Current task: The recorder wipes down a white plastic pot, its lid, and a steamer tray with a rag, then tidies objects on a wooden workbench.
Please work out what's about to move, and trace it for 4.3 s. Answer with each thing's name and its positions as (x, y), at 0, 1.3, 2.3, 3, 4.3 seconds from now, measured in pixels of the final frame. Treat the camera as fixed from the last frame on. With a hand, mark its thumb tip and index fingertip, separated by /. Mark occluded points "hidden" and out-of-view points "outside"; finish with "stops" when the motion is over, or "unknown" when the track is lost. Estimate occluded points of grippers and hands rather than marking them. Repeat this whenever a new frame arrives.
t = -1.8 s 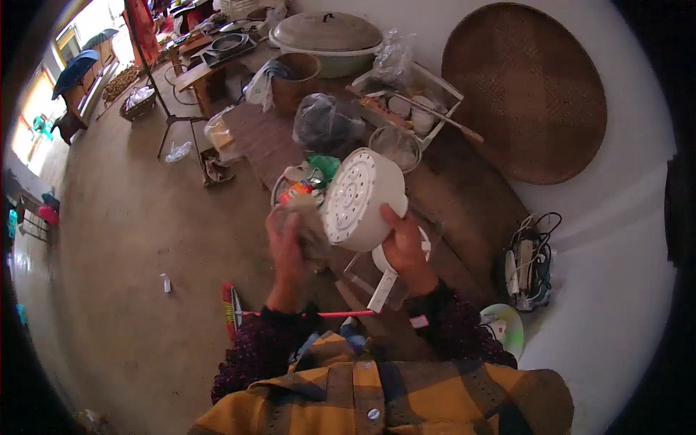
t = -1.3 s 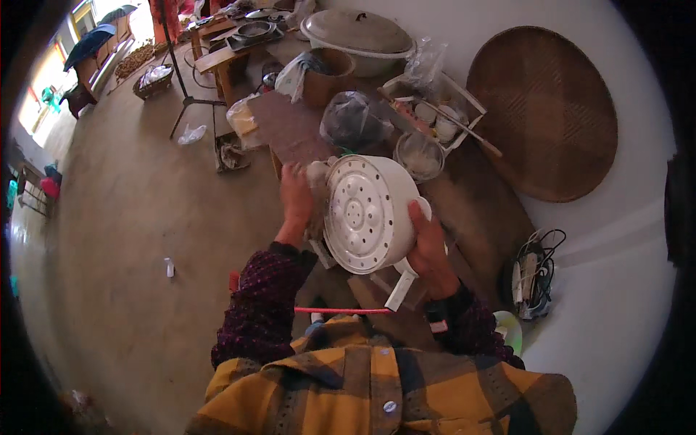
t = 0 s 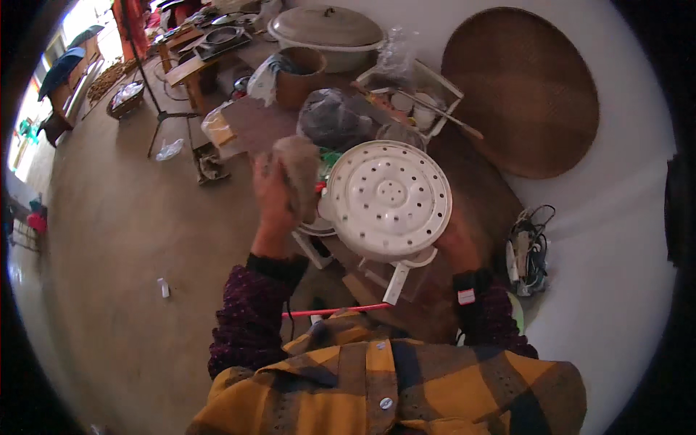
white perforated steamer tray: (389, 199) (473, 236) (473, 227) (457, 192) (337, 177)
gray-brown rag: (298, 174) (386, 184) (460, 242) (417, 234) (456, 227)
left hand: (276, 163)/(276, 151) (383, 172)/(375, 159) (456, 231)/(453, 218) (413, 193)/(414, 204) (358, 214)/(369, 209)
right hand: (416, 223)/(424, 192) (485, 232)/(473, 215) (457, 258)/(456, 247) (458, 233)/(456, 230) (480, 225)/(477, 208)

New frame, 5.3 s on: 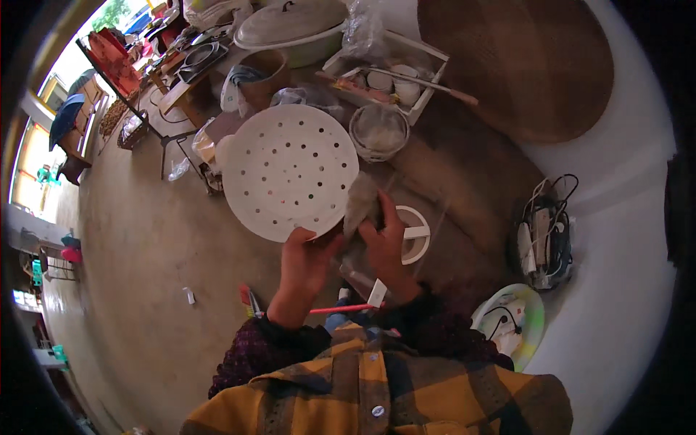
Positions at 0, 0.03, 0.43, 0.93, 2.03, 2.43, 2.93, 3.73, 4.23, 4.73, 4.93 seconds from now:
white perforated steamer tray: (289, 172) (290, 170) (302, 167) (320, 176) (342, 238) (320, 237) (319, 248) (327, 172) (307, 152) (443, 248) (459, 284)
gray-brown rag: (361, 209) (361, 209) (369, 210) (408, 177) (358, 160) (395, 189) (371, 211) (278, 208) (361, 265) (338, 286) (330, 293)
left hand: (312, 229)/(322, 208) (312, 230)/(322, 209) (310, 236)/(321, 218) (291, 230)/(315, 219) (284, 271)/(298, 245) (266, 248)/(269, 213) (264, 254)/(272, 217) (296, 254)/(275, 216) (261, 195)/(265, 180) (406, 254)/(414, 253) (422, 272)/(428, 279)
right hand: (361, 223)/(374, 188) (360, 223)/(374, 189) (371, 210)/(382, 185) (426, 175)/(418, 153) (376, 166)/(360, 160) (414, 175)/(397, 167) (376, 218)/(372, 187) (280, 242)/(265, 208) (359, 250)/(350, 240) (439, 309)/(438, 295) (434, 322)/(431, 309)

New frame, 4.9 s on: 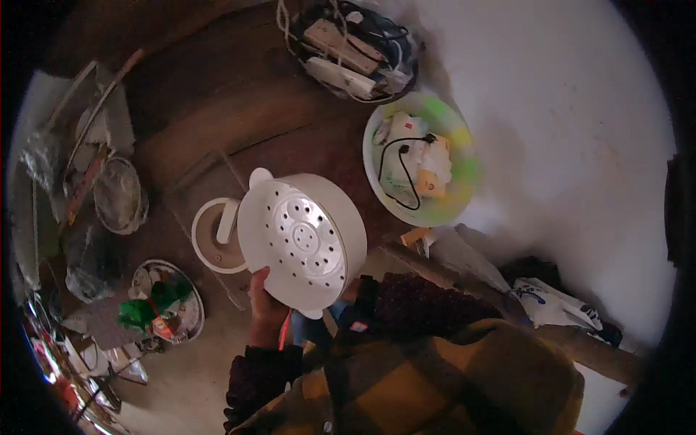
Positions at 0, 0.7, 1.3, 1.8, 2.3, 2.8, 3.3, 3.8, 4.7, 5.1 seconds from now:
white perforated steamer tray: (301, 241) (219, 323) (220, 333) (221, 297) (217, 293) (232, 243) (424, 147) (430, 148) stops
gray-brown rag: (254, 361) (273, 369) (270, 375) (263, 348) (259, 346) (253, 307) (262, 311) (275, 305) (246, 320) (244, 290)
white pot with long handle: (223, 236) (223, 236) (223, 236) (223, 236) (223, 236) (223, 236) (223, 236) (223, 236) (232, 231) (318, 171)
white-rimmed glass lid: (222, 234) (219, 239) (220, 233) (234, 198) (222, 236) (221, 237) (220, 238) (220, 238) (232, 227) (322, 164)
left hand: (265, 269)/(282, 252) (241, 357)/(247, 351) (237, 364)/(242, 357) (231, 332)/(235, 334) (227, 330)/(231, 329) (232, 279)/(232, 282) (250, 290)/(255, 289) (265, 290)/(264, 288) (235, 306)/(230, 304) (236, 271)/(231, 269)
right hand: (337, 276)/(319, 268) (243, 236)/(223, 225) (234, 227)/(223, 219) (252, 198)/(246, 181) (235, 236)/(222, 227) (272, 236)/(267, 221) (440, 182)/(436, 177) (320, 251)/(318, 236) (273, 274)/(274, 254) (331, 222)/(337, 210)

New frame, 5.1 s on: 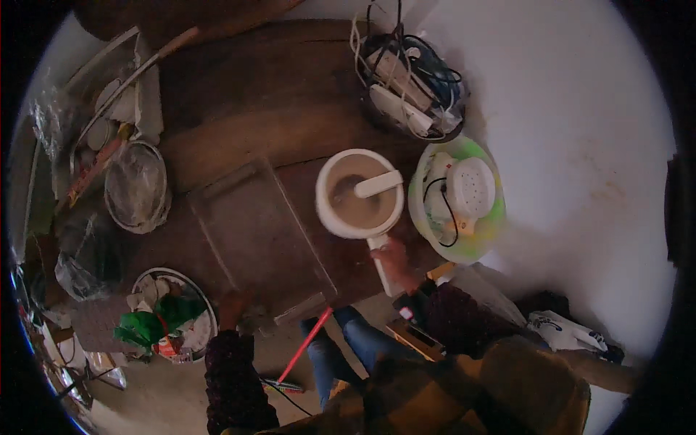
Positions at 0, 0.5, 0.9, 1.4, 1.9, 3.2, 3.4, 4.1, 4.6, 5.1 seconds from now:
gray-brown rag: (254, 320) (275, 325) (317, 345) (300, 379) (263, 406) (159, 407) (155, 378) (199, 377) (225, 324) (249, 312)
white pot with long handle: (359, 197) (367, 182) (364, 177) stops
white-rimmed glass lid: (363, 190) (361, 158) (355, 158) stops
red-handled broom: (304, 345) (304, 345) (283, 373) (279, 376) (263, 410) (120, 409) (120, 385) (127, 363) stops
metal basin with green bag and packets: (171, 315) (171, 315) (171, 315) (171, 315) (171, 315) (190, 308) (195, 312) (199, 311) (291, 260) (325, 265)
left hand: (246, 298)/(240, 296) (274, 305)/(268, 302) (312, 326)/(308, 324) (314, 357)/(303, 351) (279, 397)/(277, 395) (147, 392)/(148, 394) (143, 371)/(141, 373) (189, 355)/(184, 346) (223, 292)/(222, 292) (252, 285)/(254, 281)
right hand: (365, 251)/(369, 239) (374, 227)/(380, 211) (348, 307)/(337, 298) (311, 345)/(295, 346) (330, 313)/(316, 308) (269, 281)/(265, 275) (270, 287)/(266, 279) (253, 306)/(247, 295) (338, 294)/(339, 284) (367, 310)/(376, 294)

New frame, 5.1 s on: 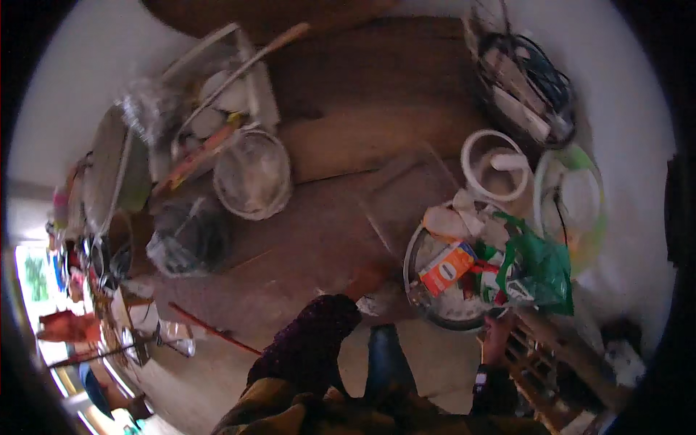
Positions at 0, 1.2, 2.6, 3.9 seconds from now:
gray-brown rag: (375, 301) (269, 339) (295, 335) (317, 343)
white pot with long handle: (497, 177) (497, 177) (509, 181) (496, 197)
white-rimmed glass lid: (495, 164) (495, 164) (495, 164) (488, 204)
metal basin with green bag and packets: (462, 266) (324, 276) (350, 250) (358, 251)
clear plastic tray: (411, 204) (442, 229) (393, 268) (393, 268)
left hand: (386, 275)/(387, 272) (271, 308)/(272, 299) (290, 314)/(285, 297) (301, 308)/(309, 306)
right hand: (484, 317)/(495, 303) (476, 287)/(486, 280) (517, 239)/(540, 219) (489, 217)/(501, 207)

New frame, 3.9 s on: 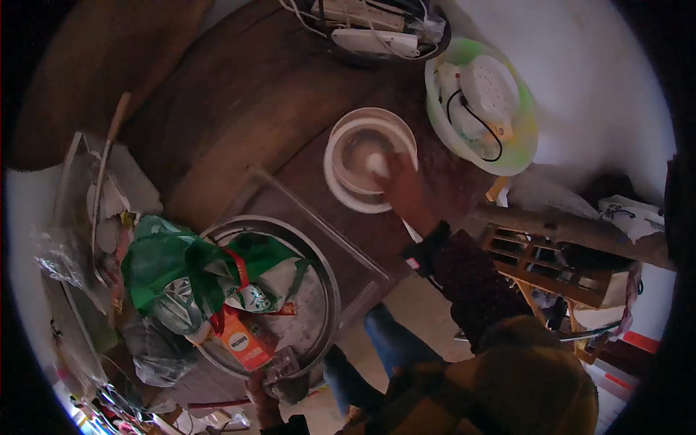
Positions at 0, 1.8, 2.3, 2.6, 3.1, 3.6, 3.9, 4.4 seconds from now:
gray-brown rag: (289, 388) (326, 320) (389, 257) (391, 301) (344, 369) (326, 393) (328, 388) (287, 412)
white pot with long handle: (373, 149) (474, 254) (510, 232) (510, 159) (512, 87) (504, 96) (513, 98) (485, 112)
white-rimmed glass lid: (365, 164) (486, 257) (531, 239) (529, 162) (536, 79) (521, 87) (532, 90) (510, 91)
metal basin with green bag and packets: (261, 298) (323, 220) (350, 170) (357, 169) stops
left hand: (255, 369)/(263, 362) (314, 316)/(307, 283) (369, 258)/(374, 232) (390, 269)/(396, 266) (328, 364)/(332, 361) (319, 387)/(326, 385) (318, 383)/(325, 382) (268, 409)/(271, 401)
right hand: (377, 175)/(386, 156) (479, 333)/(493, 306) (498, 323)/(515, 295) (508, 265)/(520, 241) (514, 151)/(518, 148) (484, 162)/(499, 152) (502, 159)/(528, 150) (397, 243)/(394, 219)

